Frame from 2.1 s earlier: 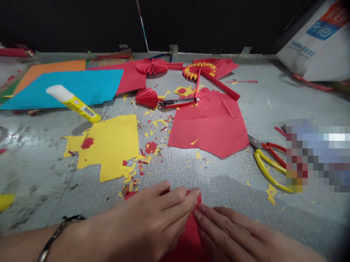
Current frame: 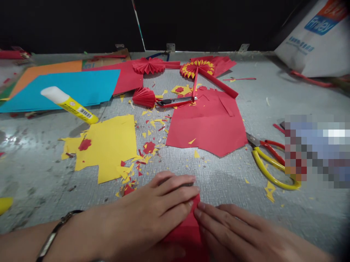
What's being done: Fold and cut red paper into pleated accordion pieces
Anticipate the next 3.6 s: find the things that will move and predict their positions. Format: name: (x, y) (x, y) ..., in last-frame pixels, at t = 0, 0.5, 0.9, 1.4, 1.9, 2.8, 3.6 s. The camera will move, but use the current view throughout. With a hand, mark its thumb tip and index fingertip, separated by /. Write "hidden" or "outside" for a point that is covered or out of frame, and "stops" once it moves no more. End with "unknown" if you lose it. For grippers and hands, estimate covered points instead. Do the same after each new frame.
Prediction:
creased red paper sheet: (183, 235) (184, 234) (185, 233) (184, 235) (179, 239) (173, 242) (173, 237)
left hand: (189, 249)/(198, 208) (187, 256)/(200, 206) (187, 258)/(200, 207) (186, 260)/(200, 208) outside/(197, 205) (175, 219)/(193, 211) (171, 188)/(179, 189)
right hand: (234, 241)/(201, 227) (233, 236)/(201, 224) (231, 237)/(200, 221) (231, 239)/(202, 225) (224, 225)/(205, 215) (203, 206)/(192, 195) (213, 193)/(206, 200)

